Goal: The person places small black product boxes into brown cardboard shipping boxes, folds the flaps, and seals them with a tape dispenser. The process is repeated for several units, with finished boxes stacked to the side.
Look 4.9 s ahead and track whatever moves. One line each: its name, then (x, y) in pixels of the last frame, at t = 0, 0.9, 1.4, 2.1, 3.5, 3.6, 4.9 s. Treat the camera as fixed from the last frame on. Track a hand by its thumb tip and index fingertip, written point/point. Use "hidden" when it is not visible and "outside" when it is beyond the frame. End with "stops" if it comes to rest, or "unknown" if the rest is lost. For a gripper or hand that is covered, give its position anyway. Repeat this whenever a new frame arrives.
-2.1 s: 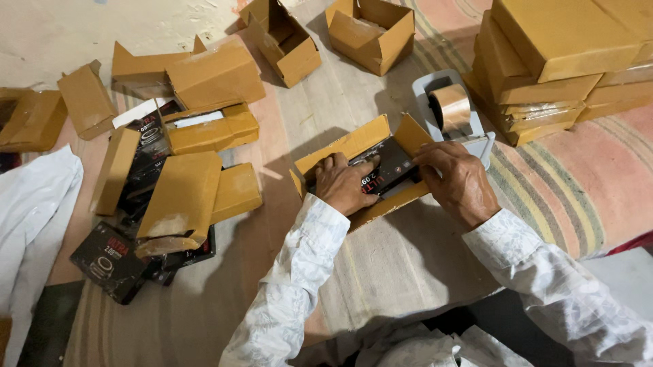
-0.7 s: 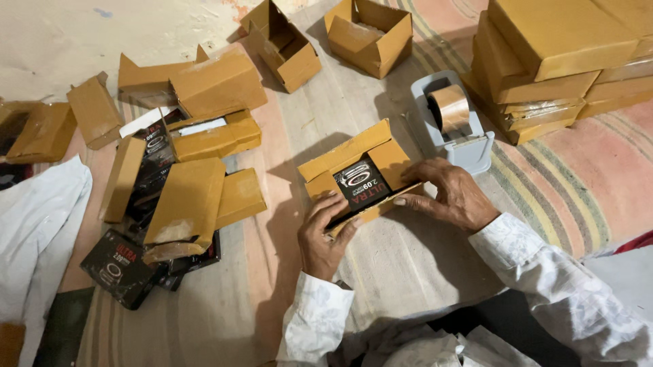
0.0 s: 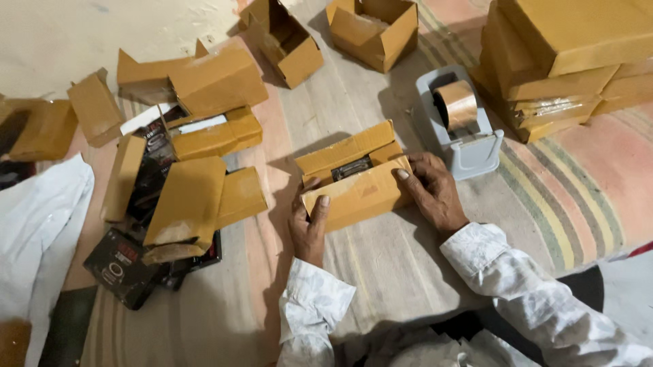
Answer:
brown cardboard shipping box: (355, 183) (359, 182) (357, 188) (368, 187) (358, 168) (357, 169) (353, 168)
left hand: (324, 200)/(316, 183) (379, 202)/(343, 165) (386, 214)/(353, 175) (335, 154)/(302, 138) (447, 168)/(384, 144) (448, 166)/(382, 142) (448, 164)/(377, 142)
right hand: (400, 175)/(399, 170) (400, 176)/(405, 147) (376, 168)/(373, 150) (426, 186)/(427, 169) (457, 127)/(483, 110) (454, 126)/(483, 109) (473, 155)/(488, 143)

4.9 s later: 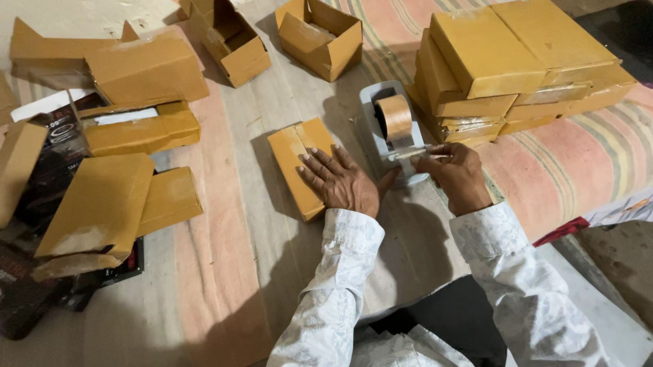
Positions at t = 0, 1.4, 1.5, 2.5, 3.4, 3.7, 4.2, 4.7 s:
brown cardboard shipping box: (305, 167) (328, 166) (319, 174) (332, 198) stops
strip of clear tape: (410, 156) (425, 212) (418, 217) (301, 186) (311, 189) (310, 188) (326, 184) (314, 198)
left hand: (395, 169)/(330, 143) (349, 145)/(327, 116) (328, 153)/(305, 125) (284, 174)/(280, 170) (290, 174)/(277, 164) (301, 180)/(281, 163) (303, 181)/(281, 160) (292, 190)/(286, 171)
right hand: (417, 162)/(429, 153) (432, 208)/(432, 217) (423, 211)/(419, 216) (306, 187)/(324, 156) (307, 195)/(338, 177) (311, 194)/(339, 179) (356, 183)/(360, 175) (324, 190)/(318, 162)

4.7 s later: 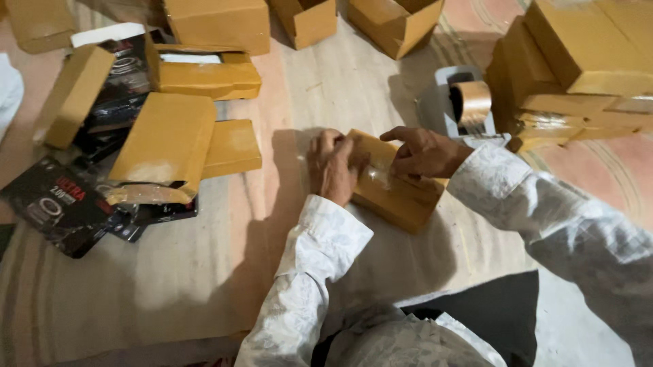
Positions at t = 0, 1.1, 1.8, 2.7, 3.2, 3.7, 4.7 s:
strip of clear tape: (377, 175) (386, 168) (399, 159) (383, 171) (382, 174) (378, 171) hidden
left hand: (352, 164)/(351, 143) (379, 176)/(372, 172) (386, 153)/(383, 160) (374, 158)/(369, 167) (369, 164)/(356, 164) (366, 164)/(333, 145) (364, 149)/(360, 132)
right hand: (394, 168)/(386, 138) (406, 163)/(398, 153) (416, 157)/(413, 157) (400, 163)/(406, 163) (396, 164)/(407, 164) (389, 192)/(387, 160) (347, 192)/(365, 145)

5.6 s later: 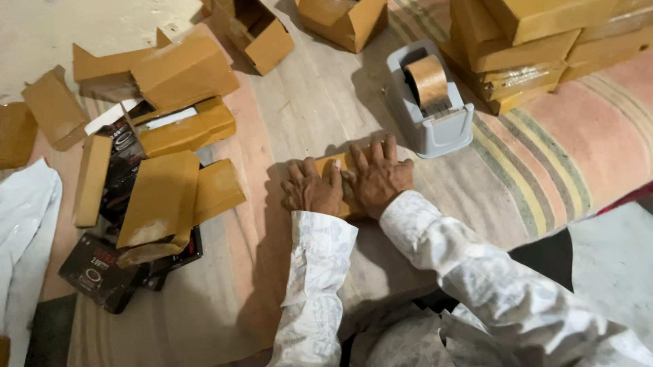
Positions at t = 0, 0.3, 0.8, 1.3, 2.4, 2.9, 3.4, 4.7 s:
brown cardboard shipping box: (347, 183) (344, 181) (346, 182) (344, 186) (355, 204) (345, 191) (346, 183) (348, 190)
left hand: (333, 164)/(313, 165) (330, 152)/(311, 163) (331, 157)/(318, 165) (334, 164)/(313, 156) (340, 192)/(323, 163) (350, 220)/(319, 188) (329, 175)/(317, 160) (324, 164)/(308, 162)
right hand: (344, 179)/(354, 148) (336, 158)/(363, 153) (342, 182)/(358, 160) (340, 168)/(362, 153) (353, 192)/(378, 170) (361, 223)/(366, 180) (335, 174)/(345, 158) (346, 163)/(368, 144)

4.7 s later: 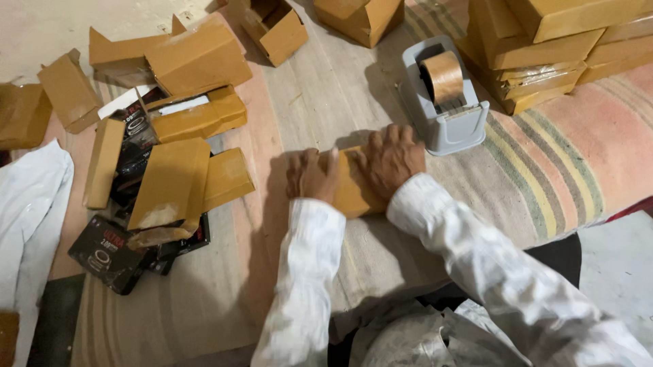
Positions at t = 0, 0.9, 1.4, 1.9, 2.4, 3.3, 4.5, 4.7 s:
brown cardboard shipping box: (357, 181) (342, 141) (340, 144) (334, 145) (331, 143) (334, 156) (335, 145) (333, 143)
left hand: (334, 154)/(318, 152) (341, 184)/(318, 143) (303, 166)/(290, 154) (302, 163)/(291, 151) (302, 161)/(289, 144) (331, 132)/(319, 121) (319, 127)/(310, 131) (318, 125)/(308, 132)
right hand: (356, 154)/(379, 136) (368, 176)/(363, 124) (339, 158)/(357, 120) (321, 123)/(329, 98) (358, 148)/(378, 114) (348, 185)/(340, 124) (328, 128)/(349, 116) (327, 126)/(348, 115)

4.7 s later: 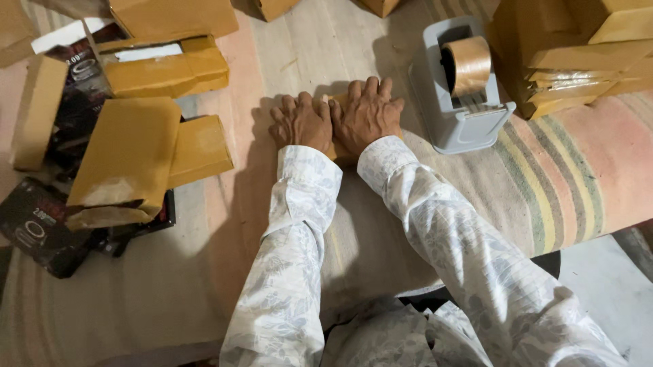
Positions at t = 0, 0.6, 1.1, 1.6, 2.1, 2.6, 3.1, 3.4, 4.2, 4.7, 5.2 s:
left hand: (323, 101)/(308, 106) (323, 98)/(316, 100) (320, 96)/(316, 102) (314, 93)/(314, 99) (317, 96)/(315, 106) (320, 99)/(312, 103) (335, 156)/(303, 120) (336, 179)/(306, 129) (313, 116)/(293, 97) (315, 120)/(301, 99) (308, 134)/(283, 127)
right hand: (334, 104)/(359, 94) (332, 102)/(348, 93) (331, 99)/(346, 98) (338, 102)/(347, 98) (335, 105)/(353, 98) (332, 103)/(348, 91) (337, 152)/(364, 98) (349, 186)/(362, 113) (361, 108)/(361, 80) (347, 107)/(361, 73) (370, 122)/(399, 101)

